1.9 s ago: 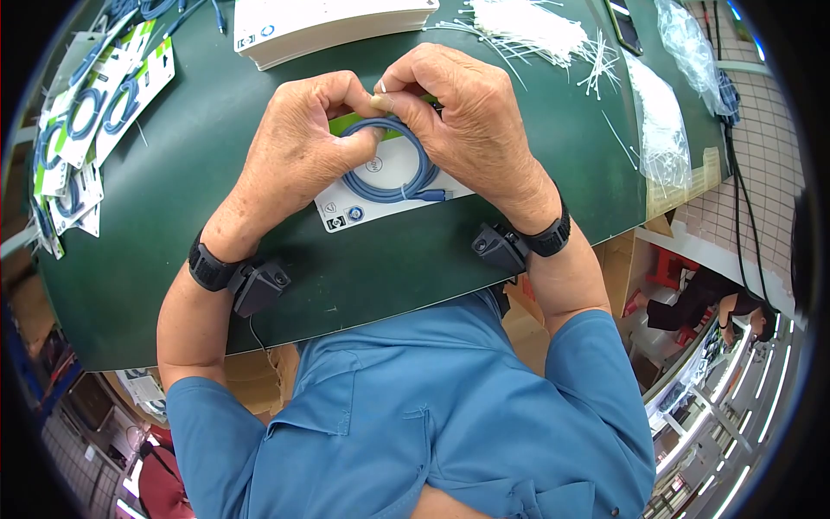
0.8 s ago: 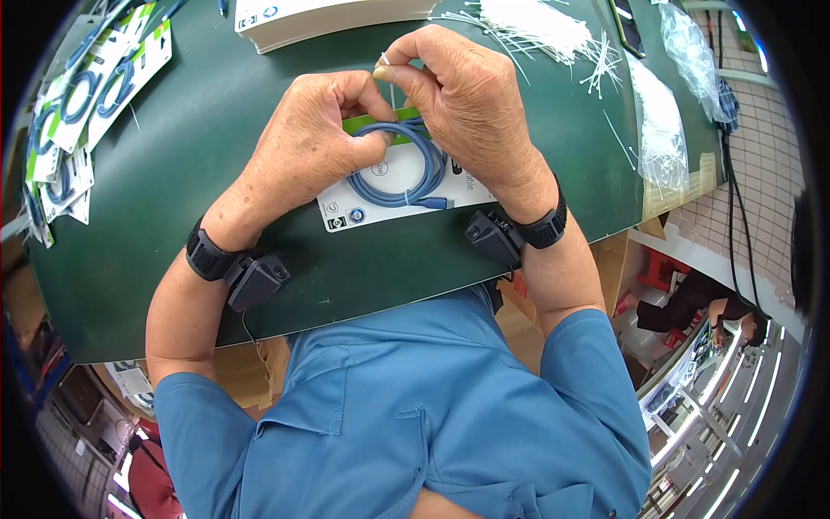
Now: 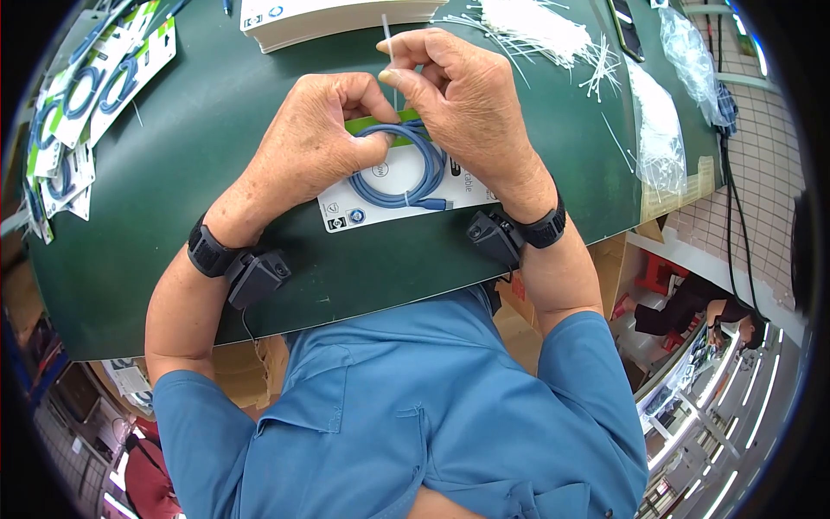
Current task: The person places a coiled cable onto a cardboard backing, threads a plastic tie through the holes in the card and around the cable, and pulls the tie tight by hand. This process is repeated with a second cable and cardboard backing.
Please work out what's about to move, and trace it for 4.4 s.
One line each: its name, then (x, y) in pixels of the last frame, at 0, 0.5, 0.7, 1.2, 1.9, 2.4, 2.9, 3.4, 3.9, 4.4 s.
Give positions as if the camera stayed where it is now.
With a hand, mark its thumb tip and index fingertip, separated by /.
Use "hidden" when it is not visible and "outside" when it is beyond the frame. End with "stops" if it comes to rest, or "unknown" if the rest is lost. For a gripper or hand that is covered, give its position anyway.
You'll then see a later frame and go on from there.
white and green cardboard backing card: (406, 169) (402, 162) (392, 153) (380, 131) (378, 134) (377, 134) (372, 133) stops
coiled blue cable: (396, 166) (391, 161) (381, 149) (370, 128) (368, 130) (368, 130) (362, 129) stops
white zip tie: (392, 65) (405, 87) (388, 138) (396, 136) (387, 114) (382, 96) stops
left hand: (378, 140)/(381, 130) (377, 131)/(386, 114) (368, 121)/(382, 109) (353, 100)/(364, 80) (348, 104)/(363, 86) (346, 99)/(368, 85) (343, 100)/(366, 84) (342, 105)/(364, 92) stops
right hand: (389, 74)/(389, 54) (399, 97)/(388, 86) (400, 127)/(384, 120) (391, 131)/(370, 128) (390, 132)/(375, 119) (384, 104)/(401, 103) (381, 110)/(409, 114) (382, 112)/(406, 99) (377, 112)/(415, 109) (382, 117)/(422, 118)

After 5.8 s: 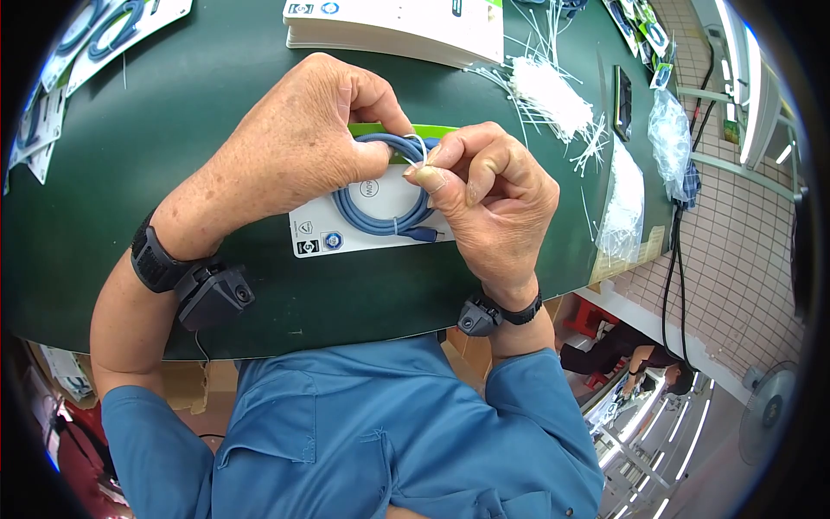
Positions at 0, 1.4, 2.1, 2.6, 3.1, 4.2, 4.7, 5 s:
white and green cardboard backing card: (392, 189) (409, 186) (446, 192) (449, 199) (448, 224) (483, 142) (464, 83) (435, 92)
coiled blue cable: (384, 184) (393, 179) (409, 188) (412, 198) (416, 223) (437, 166) (436, 108) (414, 127)
white zip tie: (420, 151) (409, 147) (400, 144) (407, 157) (417, 184) (413, 125) hidden hidden
left hand: (375, 152)/(389, 142) (379, 145)/(405, 131) (389, 139)/(421, 121) (395, 151)/(428, 136) (398, 190)/(451, 162) (415, 151)/(459, 92) (408, 96)/(468, 36) (431, 108)/(468, 63)
right hand: (416, 174)/(476, 203) (475, 146)/(504, 150) (425, 220)/(422, 125) (479, 187)/(420, 132) (437, 143)/(454, 147) (508, 116)/(486, 103) (466, 139)/(446, 86) (439, 155)/(426, 97)

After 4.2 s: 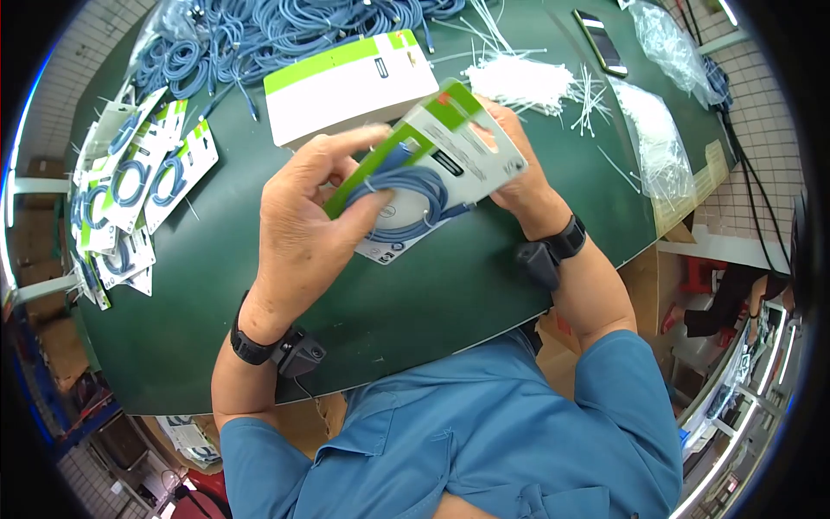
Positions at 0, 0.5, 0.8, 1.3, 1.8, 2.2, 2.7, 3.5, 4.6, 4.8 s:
white and green cardboard backing card: (425, 169) (391, 136) (376, 154) (376, 162) (382, 163) (395, 146) (390, 154) (384, 163) (402, 141) (415, 131)
coiled blue cable: (399, 202) (382, 163) (374, 184) (375, 190) (380, 192) (391, 169) (387, 175) (386, 188) (402, 162) (412, 151)
white zip tie: (370, 184) hidden hidden hidden hidden hidden hidden hidden (363, 155) (375, 137)
left hand: (384, 198)/(384, 148) (365, 165)/(367, 108) (381, 164)/(380, 124) (383, 163)/(383, 143) (397, 174)/(393, 149) (380, 158)/(373, 134) (372, 155)/(367, 134) (384, 158)/(386, 144) (377, 159)/(334, 115) (389, 173)/(349, 121)
right hand: (450, 133)/(434, 132) (406, 175)/(390, 141) (394, 195)/(382, 156) (388, 201)/(372, 161) (388, 186)/(376, 159) (401, 157)/(392, 137) (398, 156)/(389, 139) (393, 169)/(385, 146) (417, 132)/(399, 124) (430, 122)/(409, 114)

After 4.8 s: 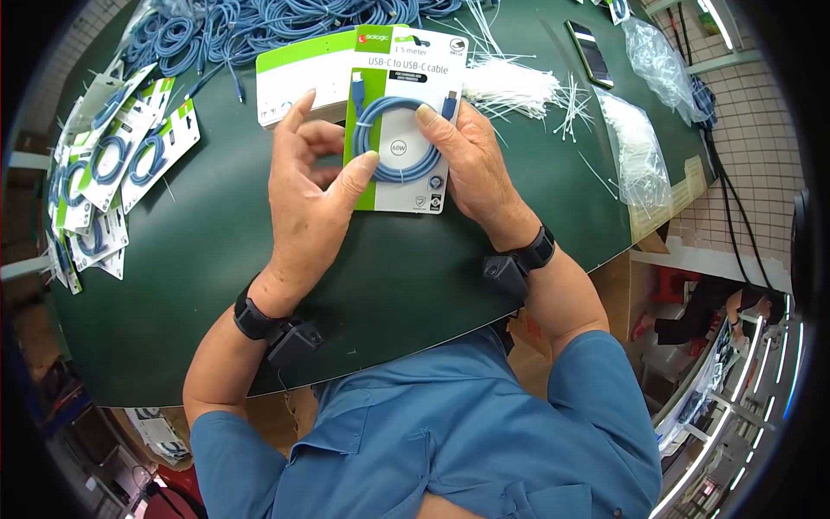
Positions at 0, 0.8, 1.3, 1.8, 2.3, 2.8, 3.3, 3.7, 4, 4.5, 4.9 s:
white and green cardboard backing card: (403, 121) (404, 136) (383, 148) (407, 117) (377, 105) (350, 155) (364, 149) (349, 136) (368, 145) (374, 148) (360, 135)
coiled blue cable: (398, 140) (405, 154) (386, 176) (398, 141) (366, 120) (365, 167) (373, 154) (360, 143) (381, 154) (384, 159) (367, 140)
white zip tie: (363, 123) hidden hidden (362, 122) (369, 88) (379, 107) (390, 127) (397, 142) (399, 141) stops
left hand: (375, 159)/(339, 106) (384, 199)/(409, 180) (367, 154)/(368, 127) (363, 140)/(343, 95) (346, 141)/(319, 74) (358, 167)/(298, 62) (352, 149)/(348, 123) (346, 137)/(343, 115) (372, 147)/(365, 120) (377, 154)/(369, 125) (347, 129)/(345, 106)
right hand: (419, 112)/(397, 104) (418, 125)/(398, 122) (391, 157)/(382, 138) (416, 124)/(402, 115) (479, 87)/(482, 57) (400, 174)/(400, 127) (400, 163)/(402, 136) (452, 115)/(462, 96) (408, 139)/(417, 111) (408, 141)/(407, 117) (453, 102)/(456, 84)

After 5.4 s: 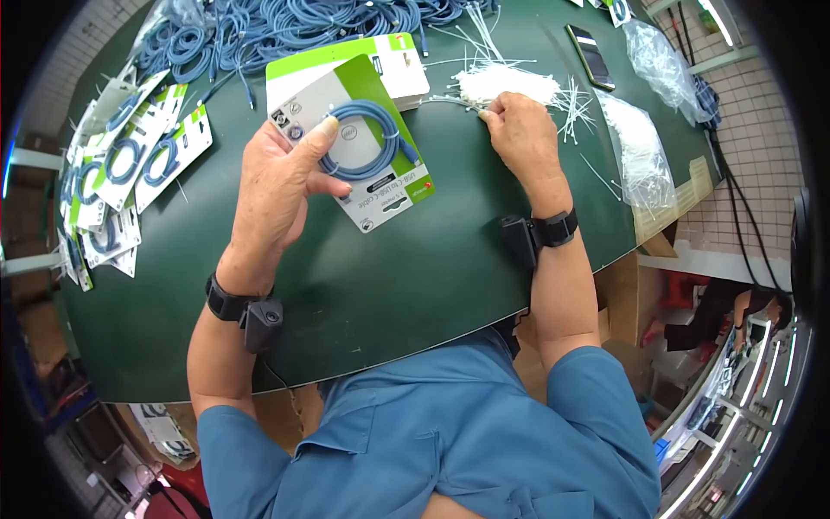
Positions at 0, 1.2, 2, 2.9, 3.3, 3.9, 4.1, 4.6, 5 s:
white and green cardboard backing card: (354, 143) (338, 127) (327, 229) (323, 230) (324, 232) (326, 228) (340, 231) (399, 232) (368, 194)
coiled blue cable: (357, 140) hidden hidden hidden hidden hidden hidden (409, 246) (368, 182)
white zip tie: (392, 135) hidden (352, 162) (337, 167) (339, 168) (356, 167) (373, 168) (391, 190) hidden
white zip tie: (464, 104) (430, 106) (400, 222) (407, 226) (402, 226) (380, 227) (387, 222) (410, 187) (378, 182)
left hand: (330, 120)/(331, 110) (354, 150)/(316, 138) (349, 257)/(327, 250) (352, 253)/(323, 244) (356, 256)/(325, 246) (356, 252)/(341, 244) (355, 252)/(350, 248) (391, 235)/(376, 228) (326, 115)/(337, 120)
right hand: (486, 114)/(496, 114) (436, 119)/(433, 123) (389, 222)/(394, 216) (384, 233)/(381, 220) (379, 235)/(376, 220) (372, 248)/(368, 238) (383, 251)/(381, 243) (429, 195)/(425, 188) (405, 182)/(399, 176)

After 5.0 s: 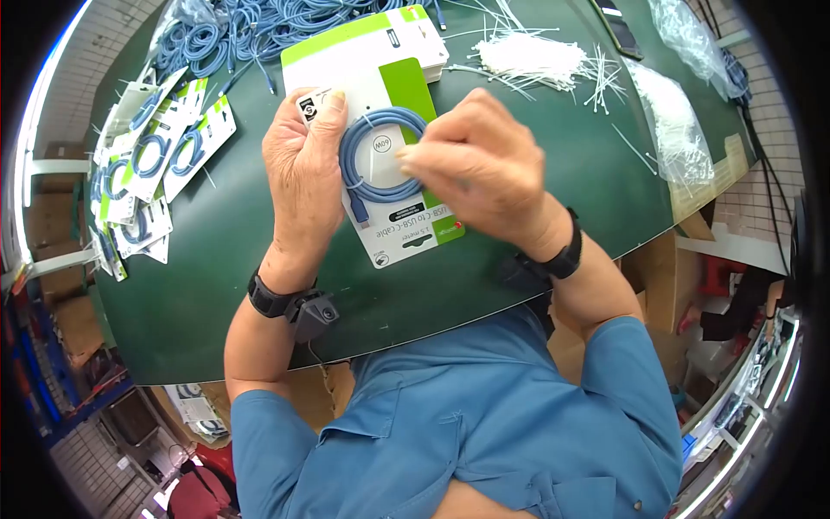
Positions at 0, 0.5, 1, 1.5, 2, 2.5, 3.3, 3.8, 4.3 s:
white and green cardboard backing card: (385, 166) (403, 179) (403, 161) (395, 155) (401, 159) (415, 176) stops
coiled blue cable: (385, 154) (405, 175) (401, 151) (399, 147) (404, 153) (421, 172) (416, 168) (412, 166) (414, 173)
white zip tie: (393, 153) (406, 156) (418, 156) (410, 173) (425, 178) (438, 100) (419, 143) (418, 151) (426, 152)
left hand: (335, 91)/(348, 95) (377, 121)/(386, 115) (376, 124)/(389, 102) (373, 122)/(383, 104) (381, 131)/(388, 107) (406, 144)/(406, 118) unknown
right hand: (422, 152)/(412, 145) (409, 156)/(399, 151) (412, 152)/(419, 147) (398, 188)/(417, 182) (398, 183)/(418, 170) (429, 127)/(436, 113) (425, 158)/(414, 148) (422, 148)/(417, 138) (424, 134)/(417, 126)

